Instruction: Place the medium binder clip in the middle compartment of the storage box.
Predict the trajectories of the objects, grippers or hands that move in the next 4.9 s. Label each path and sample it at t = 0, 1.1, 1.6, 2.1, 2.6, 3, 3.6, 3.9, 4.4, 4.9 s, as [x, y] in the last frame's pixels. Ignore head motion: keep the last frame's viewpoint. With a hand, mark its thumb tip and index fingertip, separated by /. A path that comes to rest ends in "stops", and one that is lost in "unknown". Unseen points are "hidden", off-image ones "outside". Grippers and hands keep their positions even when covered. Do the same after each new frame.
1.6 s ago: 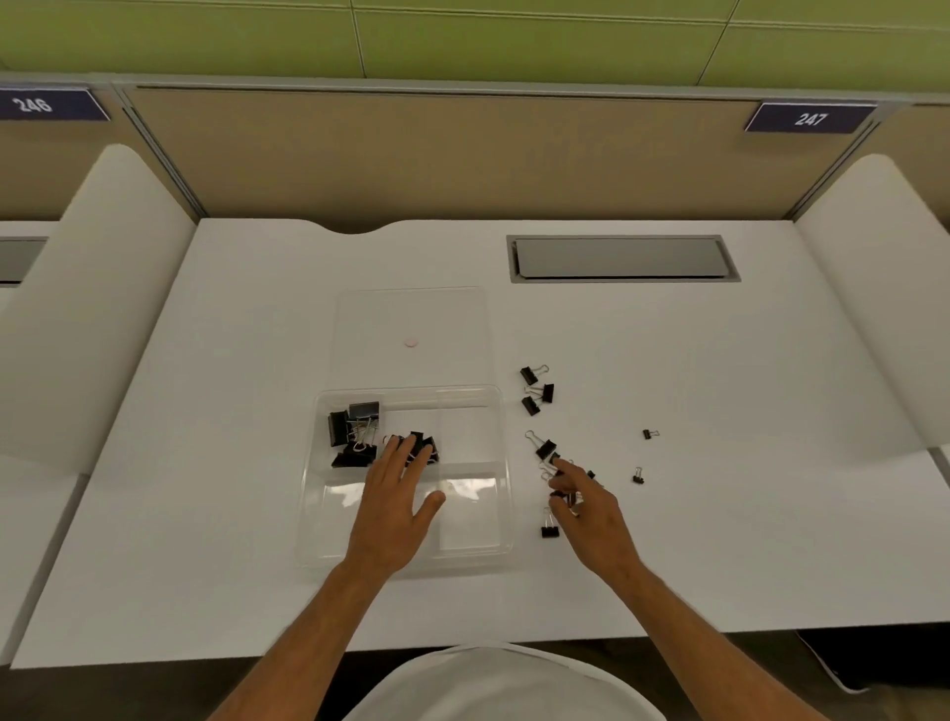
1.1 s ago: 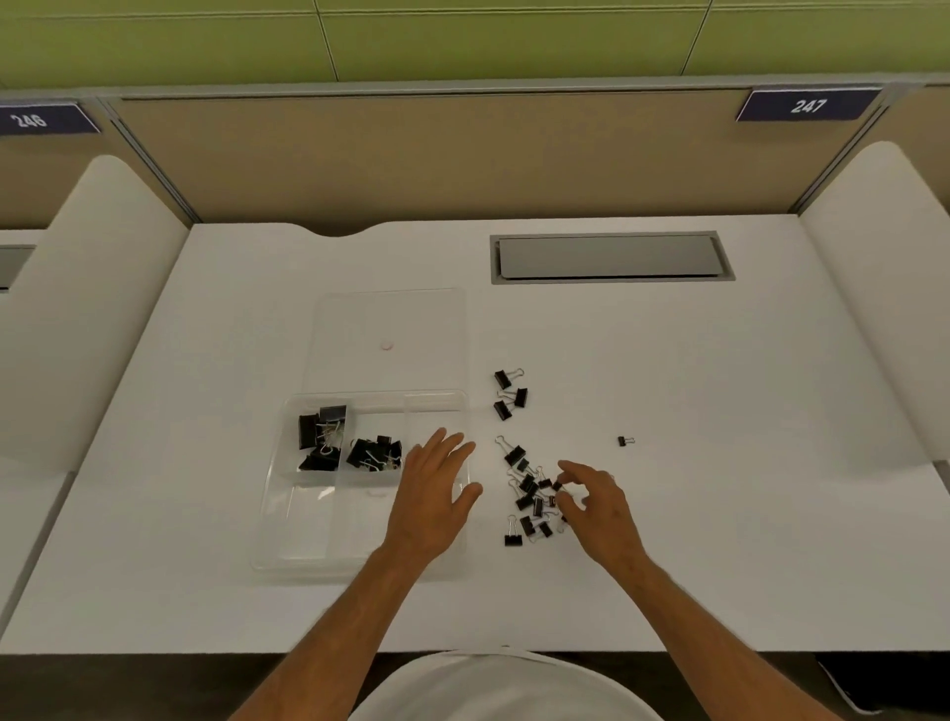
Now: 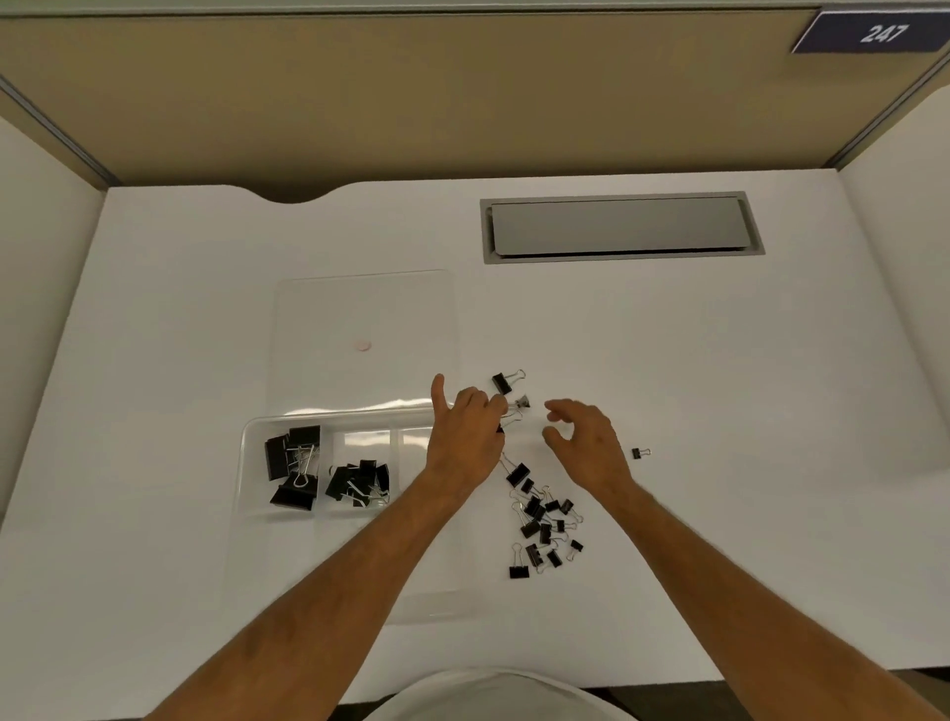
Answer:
medium black binder clip: [503, 382] [503, 382] [503, 382] [503, 382] [509, 383] [516, 405] [473, 506] [421, 492] [414, 479] [420, 466]
medium black binder clip: [521, 403] [428, 455] [408, 464] stops
medium black binder clip: [500, 428] [525, 427] [447, 461] stops
left hand: [492, 435]/[495, 414] [430, 471]/[413, 408] [423, 476]/[393, 415] [449, 443]/[429, 400] [508, 395]/[493, 382] [514, 417]/[508, 402] [470, 531]/[466, 503] [420, 517]/[412, 490] [412, 502]/[409, 488] [415, 493]/[407, 466]
right hand: [549, 430]/[548, 404] [516, 442]/[530, 391] [440, 471]/[441, 405] [481, 447]/[490, 393] [576, 471]/[596, 414] [579, 473]/[591, 422] [504, 522]/[502, 495] [518, 501]/[532, 449] [514, 488]/[536, 428] [512, 496]/[549, 435]

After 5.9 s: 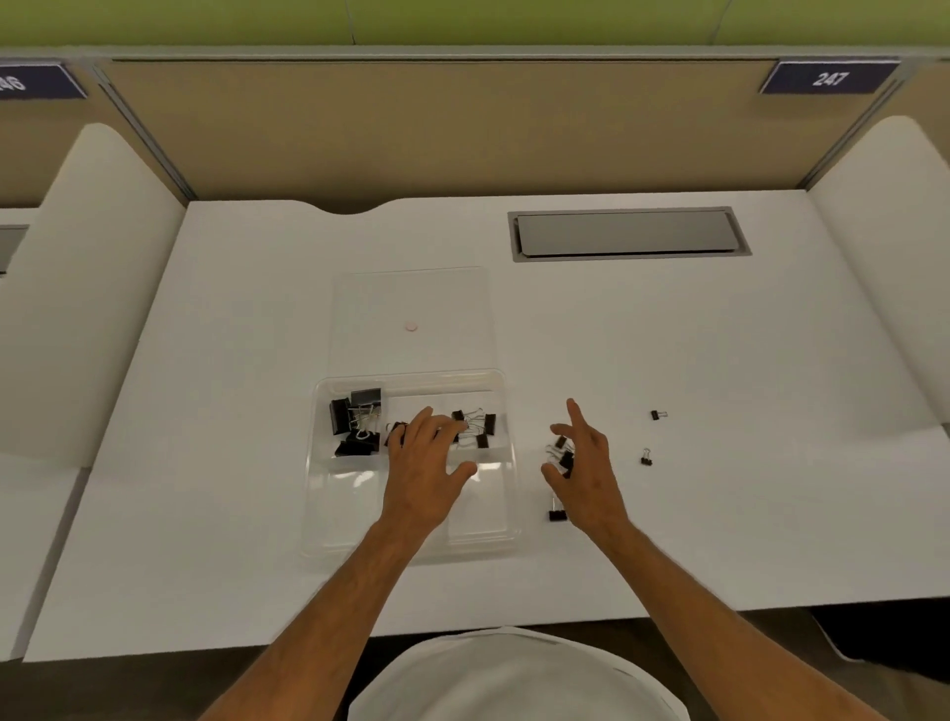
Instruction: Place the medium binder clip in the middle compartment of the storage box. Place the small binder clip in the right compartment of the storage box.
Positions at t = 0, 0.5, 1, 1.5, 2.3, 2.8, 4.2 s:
small black binder clip: [557, 514] [557, 514] [557, 514] [566, 520] [520, 504] [483, 500] [472, 502]
small black binder clip: hidden [568, 502] [568, 502] [568, 502] [582, 502] [590, 503] [487, 498]
left hand: [475, 465]/[465, 427] [548, 493]/[541, 458] [559, 532]/[560, 508] [565, 537]/[563, 524] [530, 517]/[523, 486] [488, 510]/[481, 478] [469, 520]/[455, 465]
right hand: [554, 466]/[579, 403] [630, 492]/[652, 432] [664, 510]/[665, 460] [675, 518]/[670, 469] [603, 513]/[584, 496] [595, 505]/[589, 499] [492, 506]/[482, 461]

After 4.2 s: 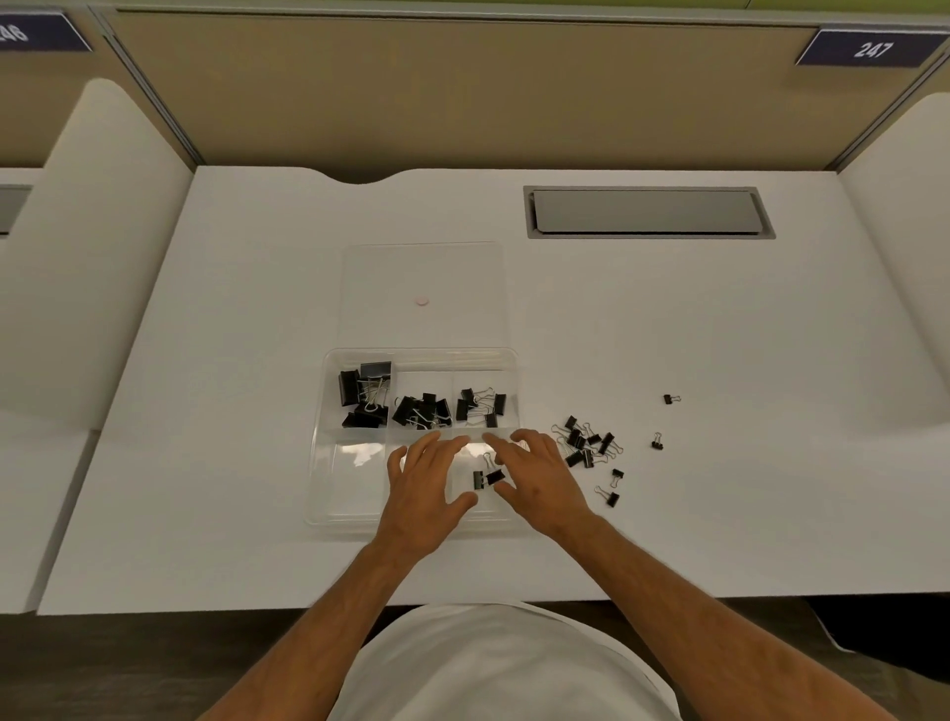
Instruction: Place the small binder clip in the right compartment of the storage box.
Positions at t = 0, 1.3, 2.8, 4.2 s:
small black binder clip: [574, 458] [582, 458] [507, 461] [478, 478]
small black binder clip: [588, 456] [588, 456] [590, 452] [492, 474]
left hand: [476, 495]/[463, 440] [563, 457]/[579, 436] [513, 473]/[509, 453] [463, 492]/[456, 436]
right hand: [500, 483]/[491, 437] [672, 469]/[665, 441] [588, 461]/[590, 447] [496, 484]/[493, 468]

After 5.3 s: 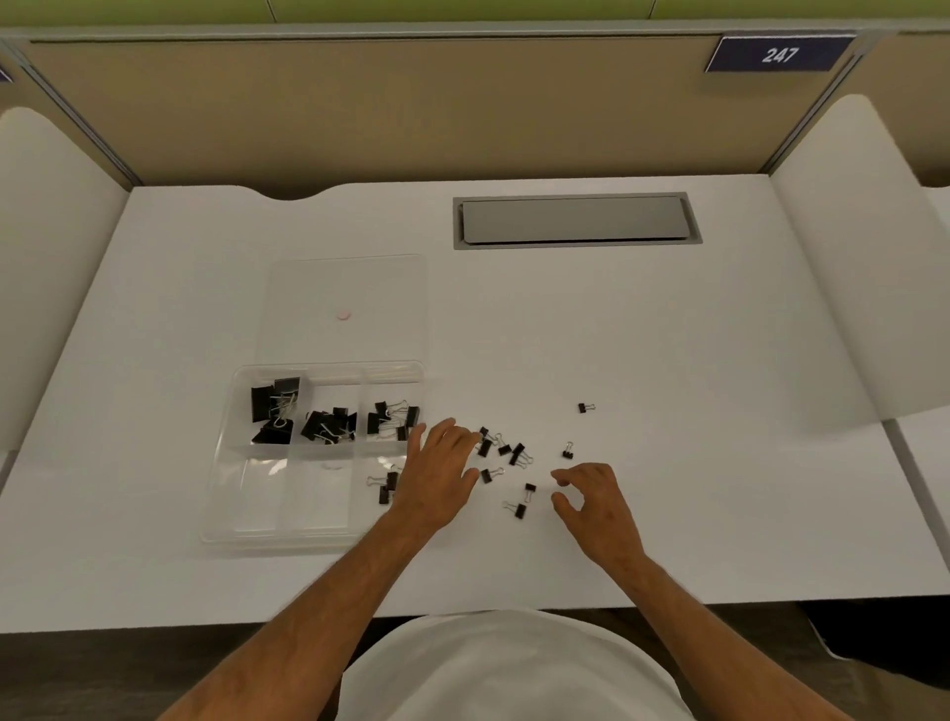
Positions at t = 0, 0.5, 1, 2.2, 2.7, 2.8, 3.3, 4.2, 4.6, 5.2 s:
small black binder clip: [484, 447] [488, 451] [486, 463] [385, 482] [400, 474] stops
small black binder clip: [520, 510] [520, 510] [520, 510] [515, 514] [512, 516] [513, 515] [494, 487] [479, 498] stops
left hand: [473, 469]/[476, 437] [481, 463]/[489, 448] [496, 466]/[487, 455] [379, 491]/[376, 442] [391, 502]/[383, 449] [387, 501]/[379, 450] [297, 496]/[286, 448] [310, 502]/[297, 452] stops
right hand: [558, 498]/[557, 477] [583, 486]/[579, 465] [593, 482]/[588, 464] [514, 523]/[518, 515] [513, 523]/[517, 516] [512, 523]/[517, 516] [494, 498]/[498, 486] [524, 466]/[529, 458] [527, 452]/[525, 444] [530, 461]/[526, 463]

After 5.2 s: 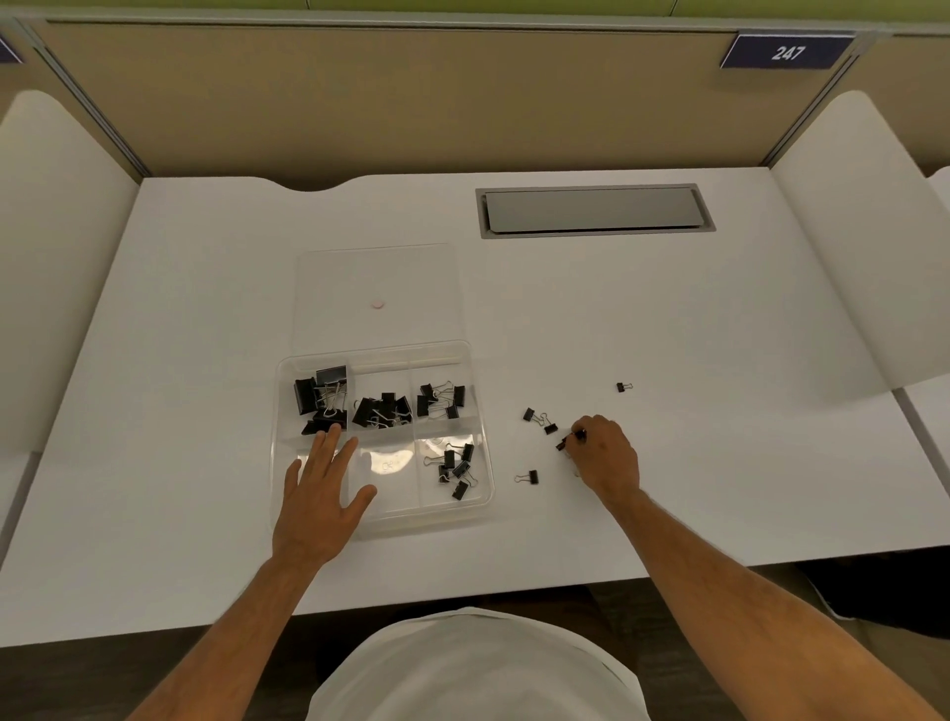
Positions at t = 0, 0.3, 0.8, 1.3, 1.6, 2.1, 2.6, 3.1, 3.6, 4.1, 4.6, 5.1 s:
small black binder clip: [579, 434] [571, 441] [583, 449] [604, 473] [608, 473] [605, 462] [541, 447] [497, 438] [396, 465] [391, 483] stops
small black binder clip: [563, 444] [561, 447] [546, 452] [550, 448] [557, 454] [560, 443] [418, 458] [399, 465] [381, 473] stops
left hand: [371, 485]/[351, 438] [370, 485]/[351, 439] [416, 476]/[407, 431] [546, 446]/[546, 439] [555, 445]/[549, 441] [563, 445]/[563, 438] [427, 464]/[418, 441] [380, 477]/[379, 436] [356, 484]/[339, 443] [355, 483]/[339, 445] [414, 468]/[413, 431] [510, 458]/[509, 424]
right hand: [579, 438]/[573, 442] [571, 445]/[569, 439] [580, 457]/[580, 438] [599, 482]/[599, 463] [606, 480]/[606, 460] [603, 469]/[602, 449] [537, 462]/[535, 441] [489, 454]/[484, 433] [389, 477]/[380, 456] [389, 478]/[370, 418] [505, 460]/[503, 408] [602, 450]/[598, 418]

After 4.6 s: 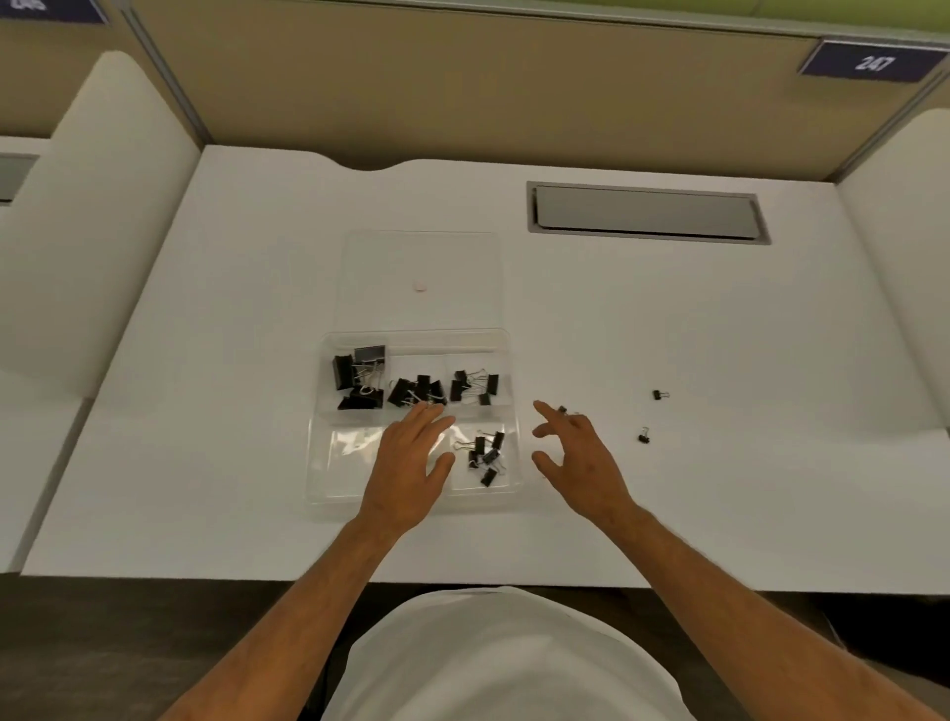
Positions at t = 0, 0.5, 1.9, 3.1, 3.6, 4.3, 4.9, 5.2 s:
small black binder clip: [561, 410] [561, 410] [563, 419] [453, 423] [420, 451] [412, 450] [412, 450] hidden
small black binder clip: [582, 428] [582, 428] [582, 428] [550, 414] [536, 438] [432, 457] [438, 463] hidden
left hand: [446, 452]/[449, 416] [543, 452]/[545, 419] [551, 432]/[555, 425] [450, 433]/[453, 420] [412, 467]/[415, 459] [404, 460]/[386, 411] [426, 462]/[404, 408] [489, 468]/[475, 417]
right hand: [537, 455]/[540, 402] [635, 455]/[635, 423] [630, 455]/[623, 430] [546, 425]/[560, 379] [533, 449]/[553, 401] [432, 465]/[429, 404] [470, 453]/[469, 409] [552, 467]/[545, 446]

